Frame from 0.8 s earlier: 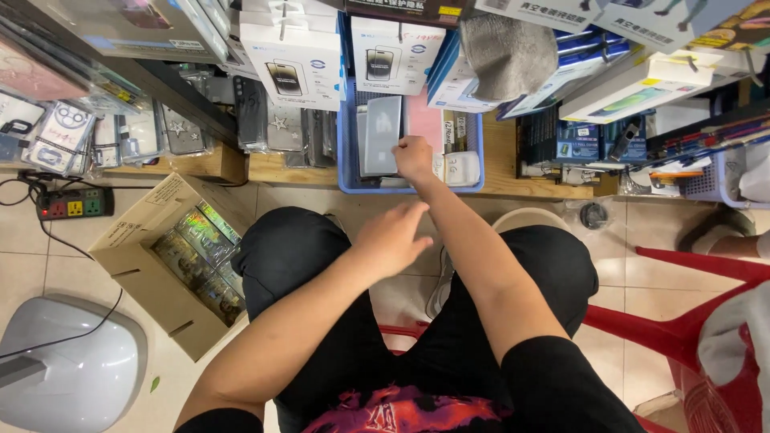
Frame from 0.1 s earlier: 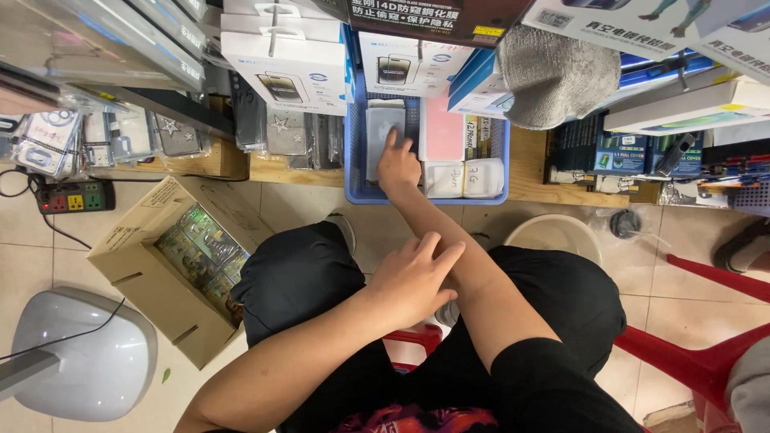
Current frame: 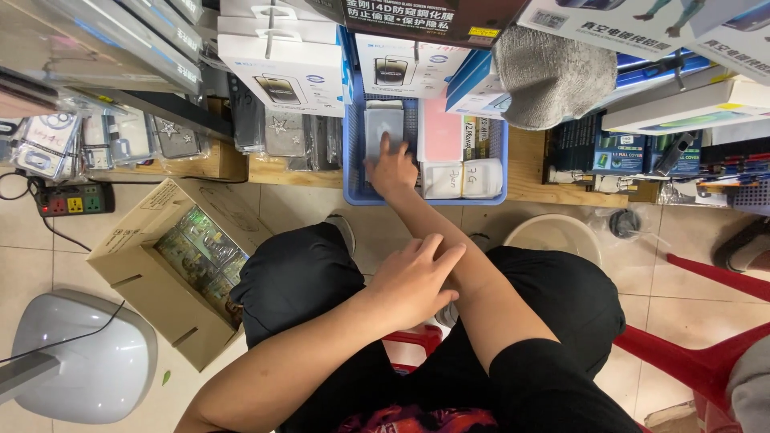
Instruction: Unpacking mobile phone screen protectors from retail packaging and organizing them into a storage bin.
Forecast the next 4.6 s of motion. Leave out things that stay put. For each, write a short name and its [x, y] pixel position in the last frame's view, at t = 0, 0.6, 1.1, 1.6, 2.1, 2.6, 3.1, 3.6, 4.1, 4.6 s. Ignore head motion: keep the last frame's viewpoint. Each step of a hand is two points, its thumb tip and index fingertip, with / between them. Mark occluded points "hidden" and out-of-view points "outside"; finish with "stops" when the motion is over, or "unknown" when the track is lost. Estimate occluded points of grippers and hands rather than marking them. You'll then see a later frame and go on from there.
orange screen protector in pinkish-white sleeve: [442, 129] [442, 129] [442, 129] [441, 120] [449, 123] [398, 197] [509, 157] [469, 211] [471, 215] [453, 212]
left hand: [451, 295]/[462, 250] [450, 296]/[463, 252] [454, 290]/[469, 246] [540, 311]/[549, 280] [521, 264]/[514, 241] [574, 362]/[574, 310] [528, 229]/[537, 207] [458, 165]/[542, 162] [463, 210]/[539, 193] [451, 203]/[496, 158]
right hand: [367, 162]/[388, 136] [382, 183]/[384, 144] [380, 178]/[383, 139] [428, 139]/[464, 121] [446, 138]/[474, 124] [403, 214]/[413, 211] [533, 194]/[520, 198] [460, 256]/[451, 264] [443, 267]/[434, 262] [442, 271]/[426, 265]

